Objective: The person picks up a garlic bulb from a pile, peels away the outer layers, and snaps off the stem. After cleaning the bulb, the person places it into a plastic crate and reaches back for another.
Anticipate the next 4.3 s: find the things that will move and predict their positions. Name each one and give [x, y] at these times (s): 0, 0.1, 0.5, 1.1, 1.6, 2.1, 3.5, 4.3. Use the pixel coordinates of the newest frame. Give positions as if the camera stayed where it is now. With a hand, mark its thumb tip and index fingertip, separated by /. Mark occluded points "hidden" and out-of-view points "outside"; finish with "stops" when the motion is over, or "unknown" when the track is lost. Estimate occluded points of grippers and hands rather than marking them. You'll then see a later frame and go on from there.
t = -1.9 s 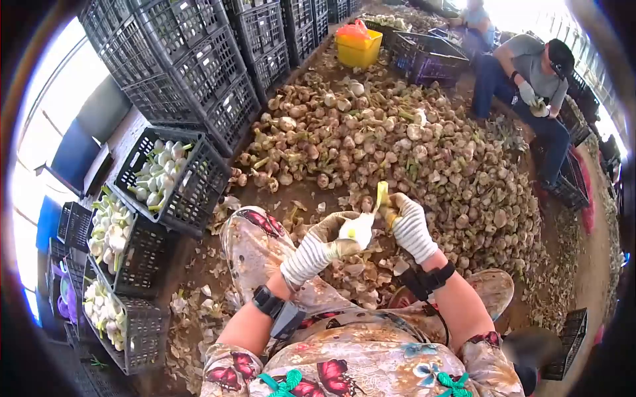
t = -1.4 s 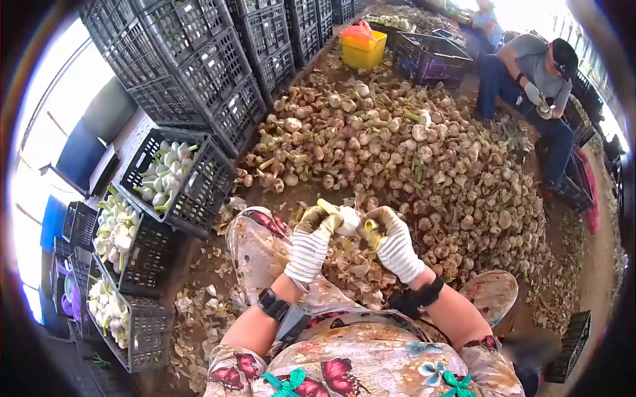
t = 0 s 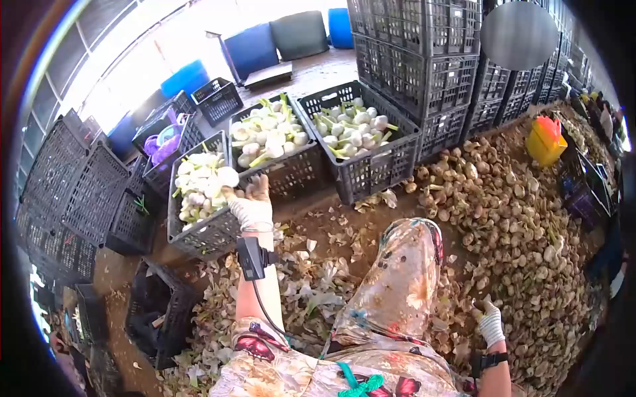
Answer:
garlic bulb: hidden hidden hidden hidden [508, 297] [495, 310] [499, 299] [498, 312]
left hand: [234, 185]/[251, 183] [253, 182]/[265, 182] [450, 211]/[458, 209] [502, 275]/[503, 270] [503, 306]/[510, 288] [495, 296]/[501, 302] [506, 279]/[509, 293] [499, 318]/[509, 298]
right hand: [475, 310]/[476, 306] [476, 310]/[476, 305] [514, 334]/[516, 338] [499, 335]/[502, 335] [524, 298]/[516, 294] [508, 310]/[503, 308] [508, 308]/[508, 296] [517, 301]/[516, 295]

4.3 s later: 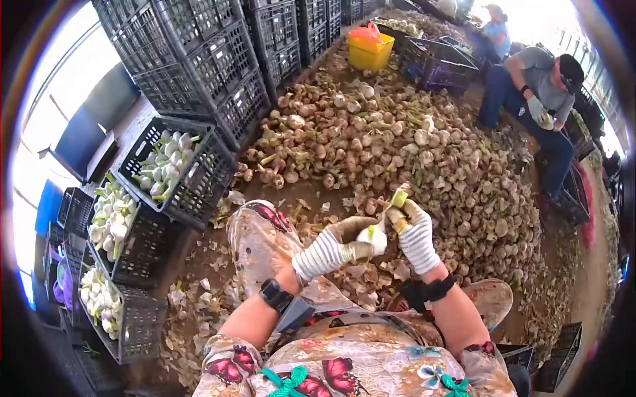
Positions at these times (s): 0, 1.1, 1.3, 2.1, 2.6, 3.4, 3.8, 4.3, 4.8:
garlic bulb: [374, 239] [349, 219] [334, 221] [275, 218] hidden hidden hidden hidden hidden
garlic bulb: hidden hidden hidden hidden hidden hidden hidden [368, 226] [367, 246]
left hand: [373, 247]/[374, 219] [341, 229]/[342, 221] [325, 223]/[322, 208] [258, 207]/[260, 198] [105, 292]/[113, 282] [268, 182]/[269, 171] [305, 185]/[307, 172] [377, 242]/[367, 205] [359, 239]/[370, 220]
right hand: [389, 213]/[386, 208] [364, 230]/[369, 218] [363, 245]/[363, 238] [371, 252]/[370, 243] [380, 249]/[375, 243] [427, 258]/[427, 255] [428, 255]/[427, 252] [389, 219]/[380, 218] [382, 239]/[378, 233]

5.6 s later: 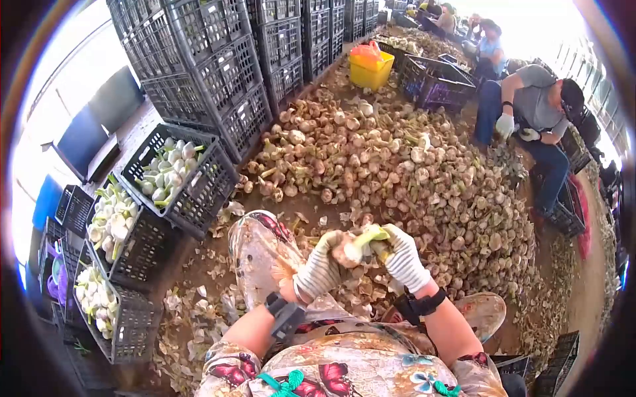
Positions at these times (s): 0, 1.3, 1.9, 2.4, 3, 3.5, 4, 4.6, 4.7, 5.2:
garlic bulb: [349, 252] [356, 271] [336, 239] [348, 241] [340, 243] [303, 223] [144, 288] [142, 178] hidden hidden
left hand: [336, 231]/[360, 240] [350, 285]/[361, 249] [330, 231]/[336, 223] [348, 239]/[348, 226] [323, 219]/[338, 224] [279, 212]/[297, 210] [131, 291]/[139, 284] [154, 213]/[150, 212] [164, 211]/[164, 205] [226, 192]/[227, 178]
right hand: [373, 247]/[371, 230] [370, 244]/[366, 241] [374, 264]/[377, 256] [361, 247]/[364, 246] [358, 257]/[362, 238] [365, 261]/[365, 256] [366, 260]/[364, 257] [366, 264]/[370, 261] [377, 265]/[383, 264] [421, 275]/[423, 267]

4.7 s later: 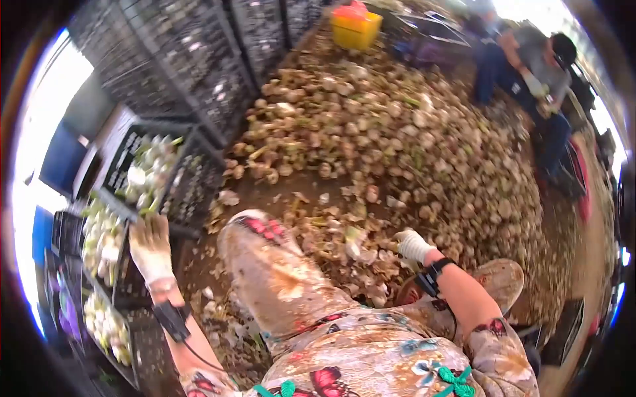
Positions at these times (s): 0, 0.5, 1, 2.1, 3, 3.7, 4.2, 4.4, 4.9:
garlic bulb: hidden hidden [432, 208] [383, 228] [381, 230] [378, 229] [391, 263] [373, 238] [374, 222]
left hand: [149, 226]/[147, 219] [211, 194]/[209, 177] [326, 188]/[320, 169] [386, 232]/[383, 211] [377, 226]/[378, 208] [392, 244]/[374, 206] [394, 280]/[395, 241] [378, 254]/[376, 219] [374, 237]/[365, 209]
right hand: [389, 244]/[395, 242] [434, 248]/[434, 238] [423, 220]/[423, 213] [400, 230]/[395, 221] [398, 243]/[390, 226] [395, 232]/[395, 217] [414, 217]/[413, 207] [414, 224]/[411, 213] [387, 232]/[391, 221]

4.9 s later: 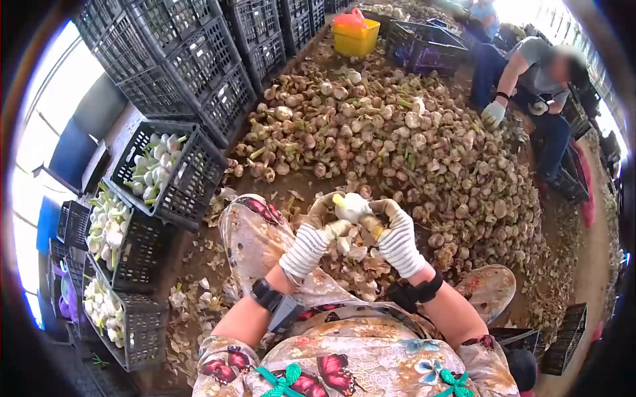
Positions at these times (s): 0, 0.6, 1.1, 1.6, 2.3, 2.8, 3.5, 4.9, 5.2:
garlic bulb: [351, 207] [348, 211] [348, 208] [313, 199] [180, 299] hidden hidden hidden hidden
left hand: [348, 219]/[342, 195] [344, 219]/[351, 210] [338, 211]/[345, 204] [294, 200]/[311, 189] [169, 292]/[172, 298] [168, 238]/[169, 233] [338, 190]/[330, 179] [348, 213]/[363, 224] [370, 238]/[362, 209]
right hand: [364, 218]/[368, 207] [361, 212]/[359, 204] [368, 213]/[371, 206] [368, 228]/[367, 224] [339, 234]/[339, 232] [378, 209]/[377, 209] [413, 242]/[416, 241] [377, 223]/[369, 222] [374, 225]/[368, 224]

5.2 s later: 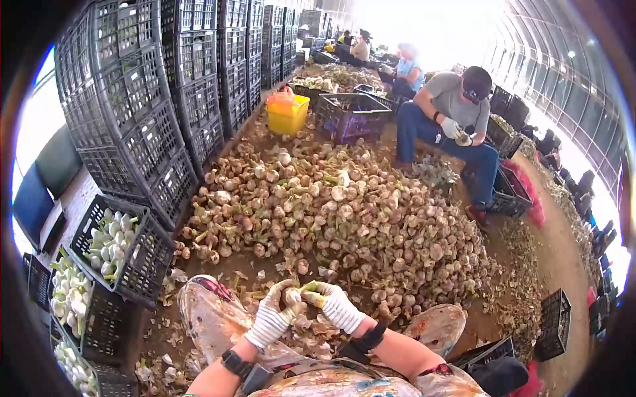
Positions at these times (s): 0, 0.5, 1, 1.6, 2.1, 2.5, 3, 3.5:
pinkish garlic bulb: [292, 297] [288, 293] [284, 285] [288, 284] [293, 296] [286, 284] stops
left hand: [303, 305]/[293, 283] [273, 279]/[297, 288] [296, 292]/[279, 274] [274, 286]/[287, 276] [296, 303]/[297, 279] [289, 296]/[286, 282] [282, 292]/[286, 284] [270, 286]/[276, 282]
right hand: [305, 294]/[300, 294] [302, 290]/[296, 286] [299, 284]/[296, 281] [307, 280]/[300, 277] [308, 297]/[299, 272] [295, 290]/[296, 277] [304, 281]/[302, 281] [306, 287]/[304, 283]

